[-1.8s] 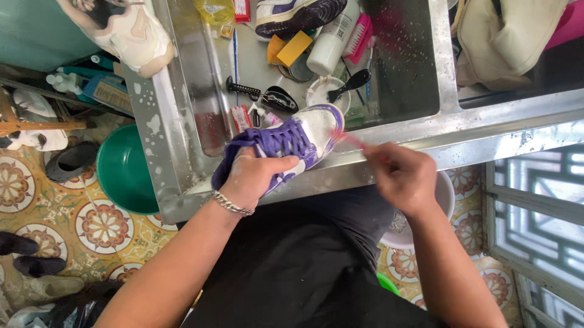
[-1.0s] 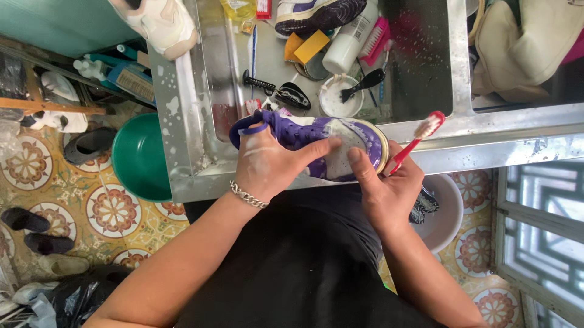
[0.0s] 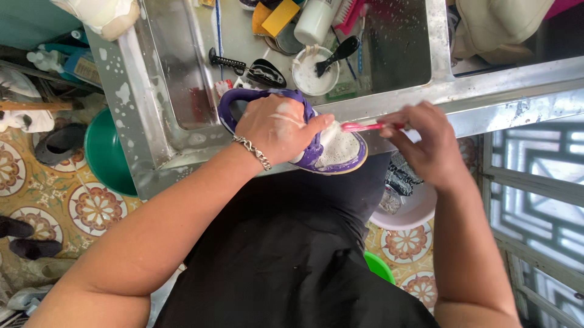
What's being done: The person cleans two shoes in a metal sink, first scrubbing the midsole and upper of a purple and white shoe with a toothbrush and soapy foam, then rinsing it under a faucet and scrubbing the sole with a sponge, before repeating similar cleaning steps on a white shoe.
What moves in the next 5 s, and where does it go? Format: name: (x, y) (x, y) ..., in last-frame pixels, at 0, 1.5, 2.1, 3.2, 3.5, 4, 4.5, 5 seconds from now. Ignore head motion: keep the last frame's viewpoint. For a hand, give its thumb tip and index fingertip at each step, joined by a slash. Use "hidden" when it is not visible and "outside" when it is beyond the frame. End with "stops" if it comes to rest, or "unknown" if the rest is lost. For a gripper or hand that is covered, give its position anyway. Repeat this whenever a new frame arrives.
red toothbrush: (370, 127) (337, 128) (354, 122) (341, 132) (348, 130) (350, 141) (351, 153) (347, 159)
right hand: (376, 132)/(382, 127) (344, 121)/(351, 124) (361, 119)/(374, 117) (346, 129)/(361, 127) (357, 126)/(370, 126) (362, 133)/(372, 138) (365, 145)/(372, 154) (367, 156)/(372, 166)

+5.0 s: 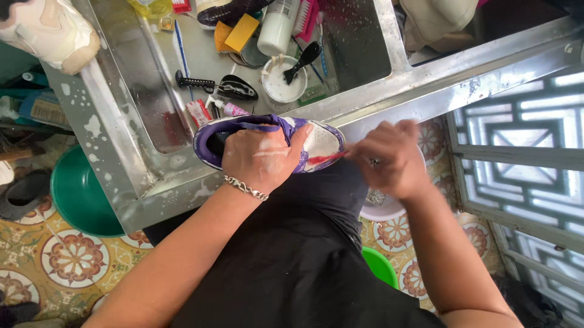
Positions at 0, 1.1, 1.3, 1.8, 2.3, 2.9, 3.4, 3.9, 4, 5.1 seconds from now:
purple sneaker with white toe and swoosh: (272, 143) (273, 143) (273, 143) (267, 135) (238, 154) (237, 143) (224, 50) (202, 42) (204, 39) (241, 11)
red toothbrush: (330, 158) (349, 140) (354, 137) (364, 118) (268, 80) (270, 68) (181, 104) stops
left hand: (308, 129)/(274, 153) (307, 132)/(276, 147) (305, 129)/(278, 146) (302, 125)/(273, 138) (263, 150)/(242, 150) (258, 120)/(243, 129) (183, 33)/(199, 66) (192, 33)/(202, 52) (195, 40)/(201, 53) (244, 21)/(230, 27)
right hand: (348, 151)/(354, 160) (357, 145)/(365, 159) (361, 145)/(370, 153) (372, 130)/(380, 139) (275, 89)/(274, 91) (278, 76)/(275, 69) outside outside outside outside

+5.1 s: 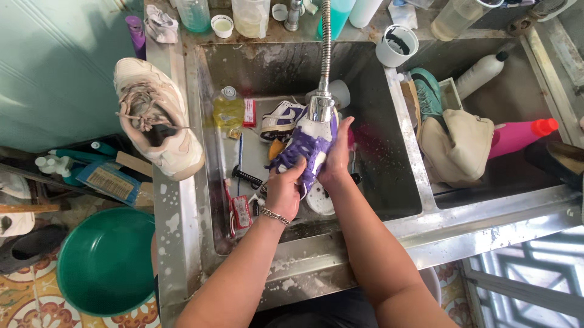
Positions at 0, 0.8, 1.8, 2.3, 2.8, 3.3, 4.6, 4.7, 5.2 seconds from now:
purple sneaker with white toe and swoosh: (308, 148) (306, 143) (330, 148) (313, 153) (329, 140) (359, 117) (317, 165) (314, 166) (303, 170)
left hand: (309, 154)/(294, 154) (290, 134)/(292, 137) (327, 136)/(318, 155) (311, 127)/(304, 153) (314, 134)/(303, 157) (315, 143)/(319, 152) (284, 175)/(291, 178) (284, 176)/(292, 181) (273, 166)/(294, 172)
right hand: (352, 108)/(310, 117) (315, 127)/(309, 118) (349, 132)/(331, 135) (325, 129)/(305, 139) (340, 119)/(352, 129) (341, 122)/(396, 114) (376, 121)/(339, 116) (365, 112)/(333, 113) (340, 115)/(322, 120)

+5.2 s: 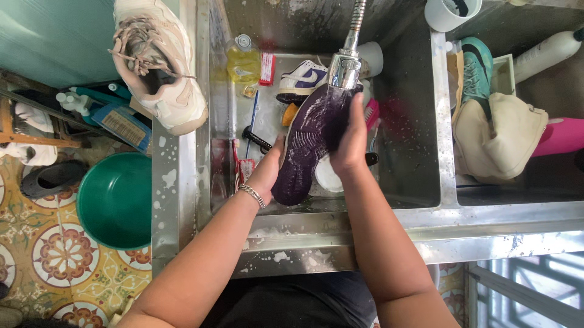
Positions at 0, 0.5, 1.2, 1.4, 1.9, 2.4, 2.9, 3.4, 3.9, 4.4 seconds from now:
purple sneaker with white toe and swoosh: (312, 141) (297, 146) (218, 194) (212, 208) (220, 199) (252, 195) (256, 203) (256, 204) (256, 207) (258, 194)
yellow scrubbing sponge: hidden hidden (306, 112) (303, 111) (290, 107) (279, 121) (273, 141) (268, 155) (266, 168) (260, 182)
left hand: (280, 133)/(302, 142) (327, 116)/(321, 101) (217, 196)/(205, 123) (210, 199)/(183, 128) (168, 134)/(206, 123) (208, 119)/(238, 118) (220, 137)/(246, 131) (220, 142)/(246, 137) (236, 146)/(265, 144) (223, 133)/(244, 124)
right hand: (363, 83)/(342, 87) (335, 93)/(303, 88) (295, 134)/(289, 128) (301, 134)/(299, 115) (273, 124)/(286, 88) (262, 168)/(270, 145) (258, 197)/(265, 170) (246, 212)/(253, 191) (242, 224)/(251, 197) (242, 239)/(245, 217)

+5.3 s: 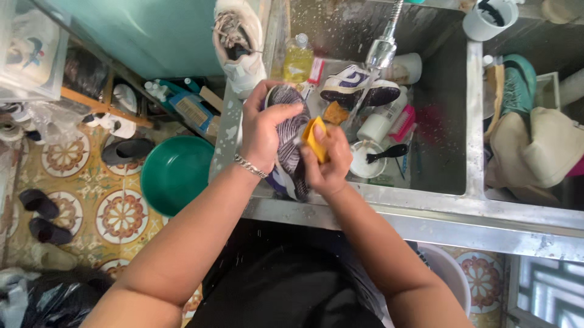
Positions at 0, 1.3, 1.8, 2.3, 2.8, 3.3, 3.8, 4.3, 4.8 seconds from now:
purple sneaker with white toe and swoosh: (287, 141) (240, 176) (276, 141) (358, 130) (362, 122) (379, 86) (397, 109) outside outside
yellow scrubbing sponge: (316, 139) (321, 165) (322, 138) stops
left hand: (305, 108)/(295, 90) (217, 166)/(189, 151) (265, 122)/(253, 92) (382, 109)/(390, 90) (378, 81)/(383, 74) (342, 83)/(344, 99) (352, 91)/(356, 102) (462, 196)/(485, 172) (457, 258)/(499, 217)
right hand: (302, 147)/(314, 127) (303, 170)/(312, 161) (326, 127)/(326, 114) (341, 121)/(358, 112) (376, 75)/(366, 98) (415, 64)/(393, 67) (458, 138)/(413, 121) outside/(554, 297) outside

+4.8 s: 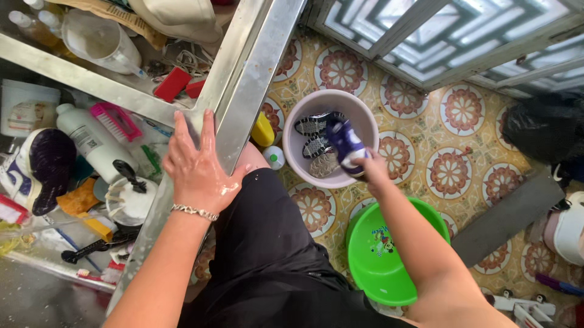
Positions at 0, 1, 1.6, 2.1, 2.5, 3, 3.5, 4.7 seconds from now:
purple sneaker with white toe and swoosh: (347, 146) (285, 136) hidden hidden hidden hidden hidden hidden
yellow scrubbing sponge: (99, 228) (99, 228) (99, 228) (99, 228) (75, 256) (32, 305) hidden hidden
white sneaker with purple swoosh: (38, 169) (38, 169) (38, 169) (38, 169) (64, 168) (53, 207) (74, 243) (73, 255)
left hand: (248, 165)/(207, 111) (246, 153)/(205, 100) (111, 237)/(126, 240) outside (64, 285)/(86, 281) (34, 322)/(33, 319) outside outside
right hand: (353, 163)/(365, 147) (312, 177)/(311, 168) (169, 171)/(160, 173) (15, 227)/(6, 221) (89, 165)/(61, 144) (3, 228)/(10, 204) (28, 234)/(32, 217) outside

